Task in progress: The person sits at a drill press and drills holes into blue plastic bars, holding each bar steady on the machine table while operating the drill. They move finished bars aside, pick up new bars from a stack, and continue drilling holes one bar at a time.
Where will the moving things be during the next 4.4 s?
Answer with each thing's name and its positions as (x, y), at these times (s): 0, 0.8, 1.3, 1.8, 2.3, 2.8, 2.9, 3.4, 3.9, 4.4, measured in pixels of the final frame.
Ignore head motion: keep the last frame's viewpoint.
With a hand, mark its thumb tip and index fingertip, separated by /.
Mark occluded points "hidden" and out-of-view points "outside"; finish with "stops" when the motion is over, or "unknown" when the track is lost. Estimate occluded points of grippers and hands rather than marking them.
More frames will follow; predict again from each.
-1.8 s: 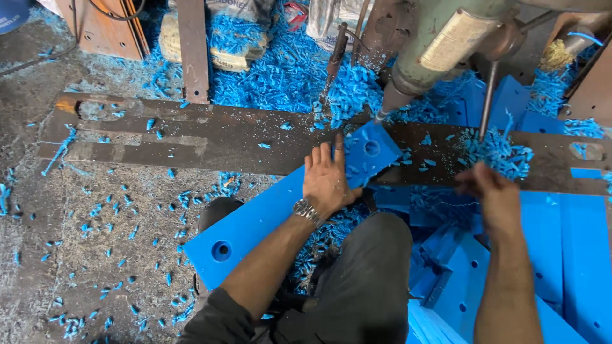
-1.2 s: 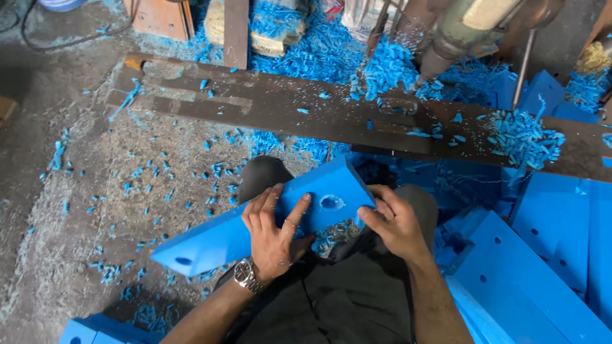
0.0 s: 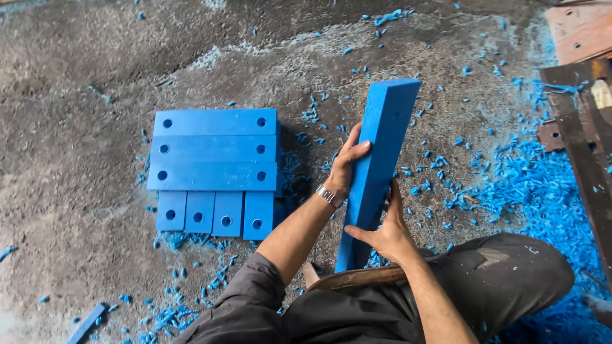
blue plastic bar: (377, 172) (221, 233) (190, 220) (189, 213) (222, 214) hidden hidden hidden hidden hidden
left hand: (371, 146)/(369, 120) (265, 231)/(280, 188) (227, 226)/(245, 197) (229, 227)/(216, 211) (301, 199)/(288, 192) outside outside outside outside (447, 259)/(457, 241)
right hand: (342, 228)/(391, 180) (328, 250)/(330, 234) (301, 246)/(305, 237) (311, 245)/(316, 239) (341, 232)/(342, 223) outside outside outside outside outside

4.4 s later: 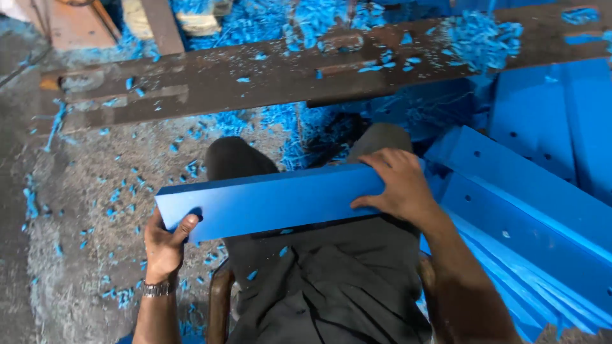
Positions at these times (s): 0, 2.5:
blue plastic bar: (292, 201) (286, 112)
left hand: (196, 222)/(184, 207) (348, 89)/(318, 46)
right hand: (350, 210)/(356, 162) outside

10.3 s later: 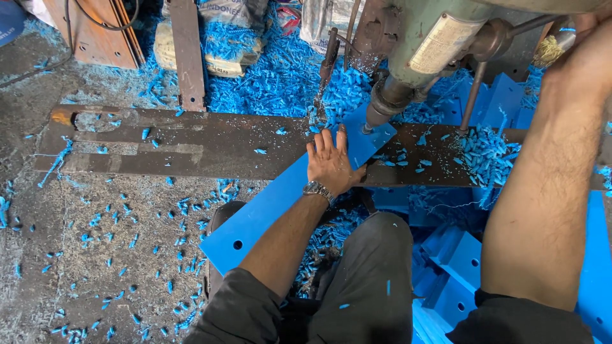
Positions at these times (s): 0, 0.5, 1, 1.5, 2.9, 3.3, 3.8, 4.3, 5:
right hand: outside outside/(601, 15) outside outside (608, 35)/(583, 39) outside/(586, 42) outside/(585, 46) outside/(586, 51) outside/(585, 61)

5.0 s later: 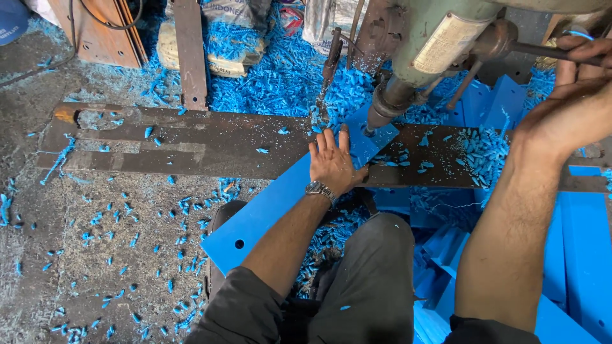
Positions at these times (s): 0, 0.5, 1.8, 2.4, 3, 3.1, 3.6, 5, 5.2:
right hand: outside/(589, 59) outside/(596, 70) (606, 85)/(583, 83) (606, 90)/(578, 89) (602, 94)/(573, 92) (603, 94)/(574, 99) (596, 95)/(571, 92) (534, 21)/(512, 30) (507, 68)/(478, 92)

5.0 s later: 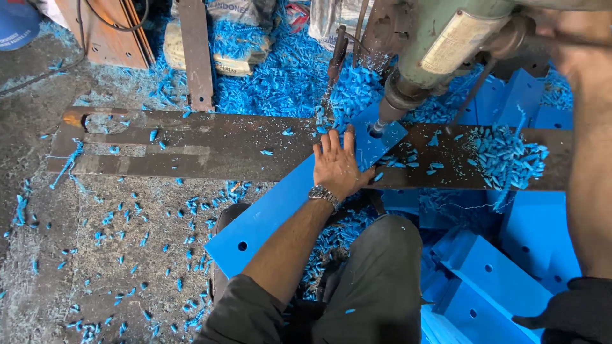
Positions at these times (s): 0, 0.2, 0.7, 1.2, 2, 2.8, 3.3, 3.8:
blue plastic bar: (306, 187) (306, 187) (247, 237) (265, 233) (288, 227) (302, 188) (306, 184) (312, 180)
left hand: (373, 172)/(348, 132) (371, 170)/(348, 130) (313, 219)/(300, 164) unknown
right hand: (546, 19)/(522, 28) (516, 68)/(486, 93) (419, 232)/(411, 241) (301, 282)/(302, 281) (371, 237)/(363, 224) (415, 215)/(403, 214) unknown

